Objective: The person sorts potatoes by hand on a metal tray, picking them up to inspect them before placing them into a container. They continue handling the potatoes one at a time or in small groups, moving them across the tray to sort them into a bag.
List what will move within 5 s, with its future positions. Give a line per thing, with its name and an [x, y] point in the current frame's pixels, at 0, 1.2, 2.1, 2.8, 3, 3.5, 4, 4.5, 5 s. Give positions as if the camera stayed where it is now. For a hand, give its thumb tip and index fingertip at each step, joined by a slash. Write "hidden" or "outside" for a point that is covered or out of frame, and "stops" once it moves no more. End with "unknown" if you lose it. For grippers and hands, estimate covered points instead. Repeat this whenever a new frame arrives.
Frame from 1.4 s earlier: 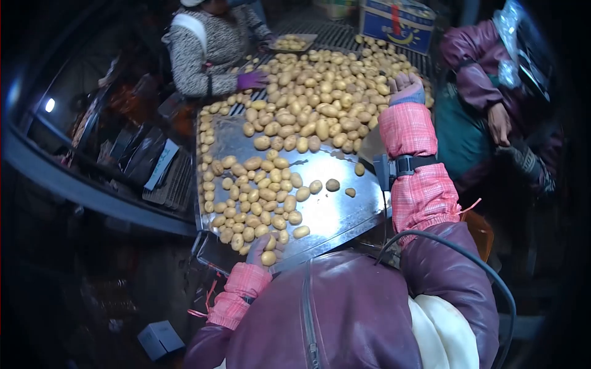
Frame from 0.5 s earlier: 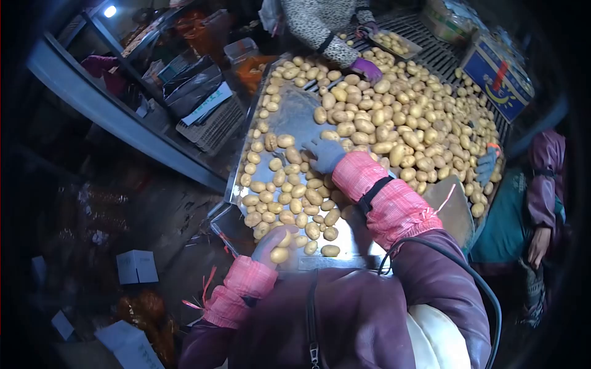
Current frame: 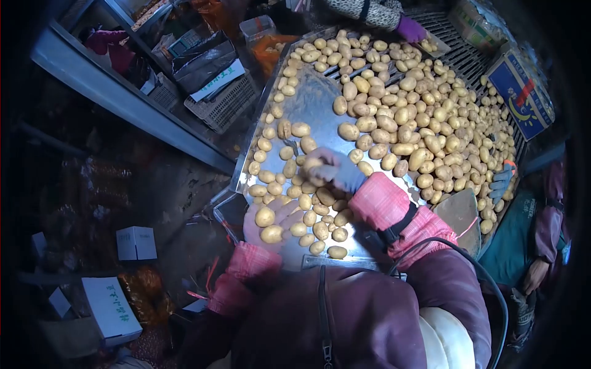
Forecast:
handful of yellow potatoes: [269, 226] [279, 221] [277, 223] [266, 239] [261, 260] [248, 299] [205, 362] [205, 358] hidden
small bunch of yellow potatoes: hidden hidden [282, 131] [303, 187] [278, 233] [273, 253] [200, 315] hidden hidden
left hand: [249, 203]/[282, 199] [266, 203]/[289, 201] [285, 212]/[297, 215] [240, 227]/[268, 225] [234, 248]/[265, 241] [233, 291]/[255, 293] [189, 364]/[198, 356] [198, 367]/[194, 358] outside
right hand: [310, 171]/[304, 165] [302, 151]/[301, 141] [285, 140]/[277, 128] [295, 190]/[290, 182] [275, 246]/[267, 235] [265, 261]/[264, 255] [195, 322]/[198, 308] [143, 318]/[142, 310] [192, 227]/[194, 224]

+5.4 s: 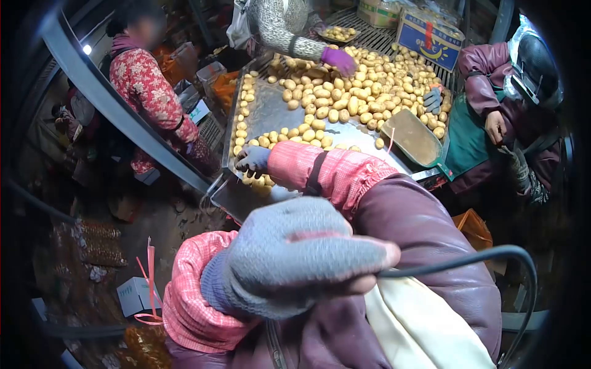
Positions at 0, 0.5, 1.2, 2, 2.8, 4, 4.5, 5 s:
oval yellow potato: hidden hidden hidden hidden hidden [305, 167] [294, 169] [289, 180]
left hand: [373, 298]/[373, 257] [411, 218]/[444, 174] [450, 257]/[473, 272] [403, 274]/[409, 258] [306, 201]/[301, 186] [304, 167]/[304, 166] [298, 156]/[305, 157] [295, 173]/[299, 168]
right hand: [235, 169]/[235, 169] [265, 118]/[263, 120] [264, 147]/[261, 148] [281, 141]/[278, 141] [345, 152]/[342, 138] [334, 130]/[333, 127] [343, 106]/[344, 102] [352, 110]/[350, 101]

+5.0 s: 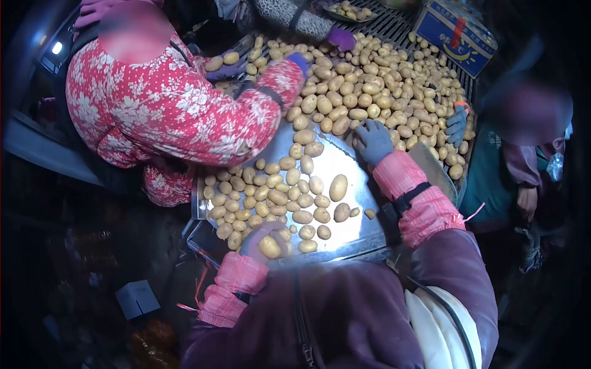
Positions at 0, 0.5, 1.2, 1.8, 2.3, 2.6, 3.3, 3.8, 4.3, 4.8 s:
oval yellow potato: [270, 246] hidden hidden [257, 261] [261, 252] [263, 252] [263, 253] [264, 253] [270, 258] [302, 262]
large oval yellow potato: hidden hidden [336, 199] [278, 212] [265, 231] [266, 231] [266, 231] [268, 231] [274, 237] [309, 237]
long yellow potato: hidden hidden hidden hidden hidden hidden hidden [381, 129] [435, 251] hidden
small round potato: hidden hidden hidden hidden hidden hidden hidden hidden [435, 271] [415, 279]
left hand: [278, 237]/[283, 229] outside/[287, 363] outside [261, 235]/[275, 208] [247, 224]/[273, 220] [248, 226]/[275, 223] [247, 224]/[272, 225] [255, 226]/[277, 224] [263, 229]/[287, 226] [295, 225]/[321, 226]
right hand: [358, 142]/[357, 128] [344, 201]/[332, 189] [342, 205]/[332, 193] [278, 224]/[277, 209] [296, 182]/[290, 167] [378, 142]/[378, 129] [397, 128]/[393, 113] [382, 137]/[386, 125] [443, 254]/[433, 243] [417, 263]/[404, 261]

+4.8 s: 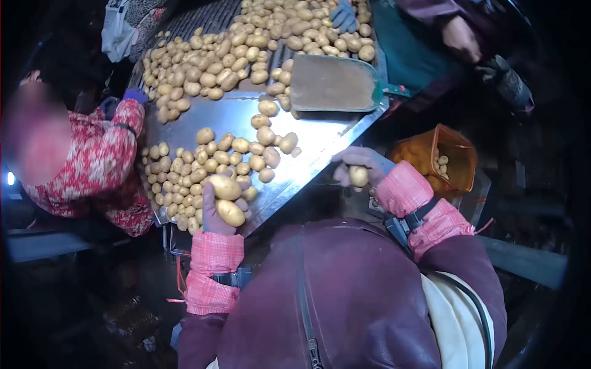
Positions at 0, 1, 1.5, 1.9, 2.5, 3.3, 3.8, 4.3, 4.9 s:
oval yellow potato: [230, 212] [452, 170] hidden hidden hidden hidden hidden hidden hidden
large oval yellow potato: [223, 187] [447, 157] hidden hidden hidden hidden hidden hidden hidden
small round potato: [359, 175] [393, 157] [408, 149] hidden hidden hidden hidden hidden hidden
pale yellow potato: hidden hidden hidden [262, 211] [240, 208] [237, 208] stops
left hand: [203, 185]/[230, 172] [412, 135]/[409, 122] [364, 145]/[361, 137] [260, 188]/[261, 183] [250, 204]/[246, 195] [248, 203]/[246, 198] [246, 198]/[244, 196] stops
right hand: [348, 158]/[337, 162] [460, 156]/[453, 151] [410, 126]/[403, 121] [322, 169]/[314, 157] [304, 169]/[301, 162] [341, 123]/[342, 111] [346, 121]/[344, 115] [348, 124]/[345, 118] [348, 126]/[344, 119]

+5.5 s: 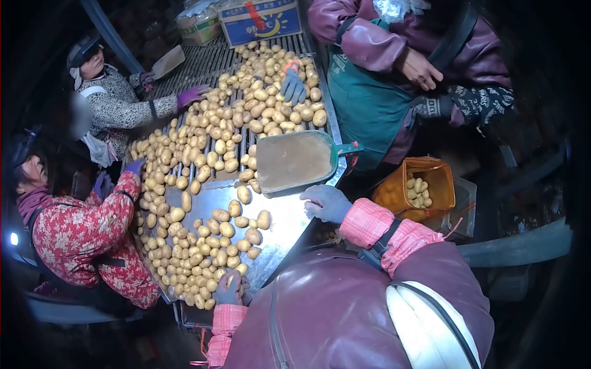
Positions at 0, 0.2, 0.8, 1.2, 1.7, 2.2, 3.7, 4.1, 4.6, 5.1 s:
green plastic scoop: [296, 161] [296, 161] [291, 163] [294, 163] [292, 162] [294, 160] [262, 103] stops
small brownish potato: hidden hidden hidden hidden hidden hidden [271, 184] [324, 218] hidden hidden
right hand: [308, 205]/[305, 198] [305, 188]/[304, 180] [307, 193]/[304, 183] [306, 193]/[303, 183] [307, 190]/[304, 181] [306, 192]/[304, 181] [269, 191]/[269, 189] [324, 224]/[323, 219] [231, 212]/[222, 208] [235, 213]/[229, 206]

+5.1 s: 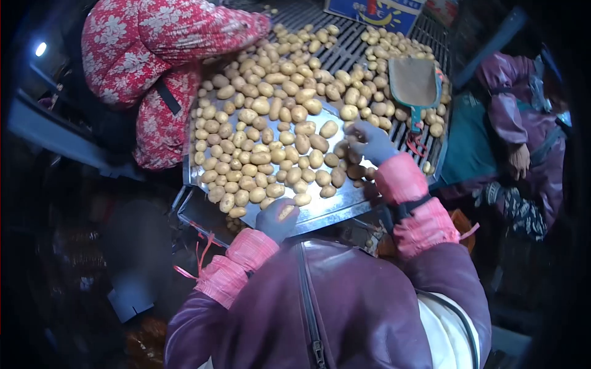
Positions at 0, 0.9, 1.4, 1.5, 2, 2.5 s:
pale yellow potato: [286, 211] [274, 212] [274, 213] [275, 212] [271, 211] [267, 209]
brownish yellow potato: hidden hidden [282, 104] [287, 107] [407, 183] hidden
left hand: [297, 214]/[293, 207] [287, 212]/[282, 203] [289, 212]/[279, 203] [288, 212]/[278, 203] [284, 208]/[280, 203] [279, 207]/[280, 204]
right hand: [352, 147]/[348, 136] [337, 135]/[337, 136] [296, 116]/[283, 104] [295, 121]/[285, 111] [416, 179]/[407, 177] [394, 191]/[395, 194]

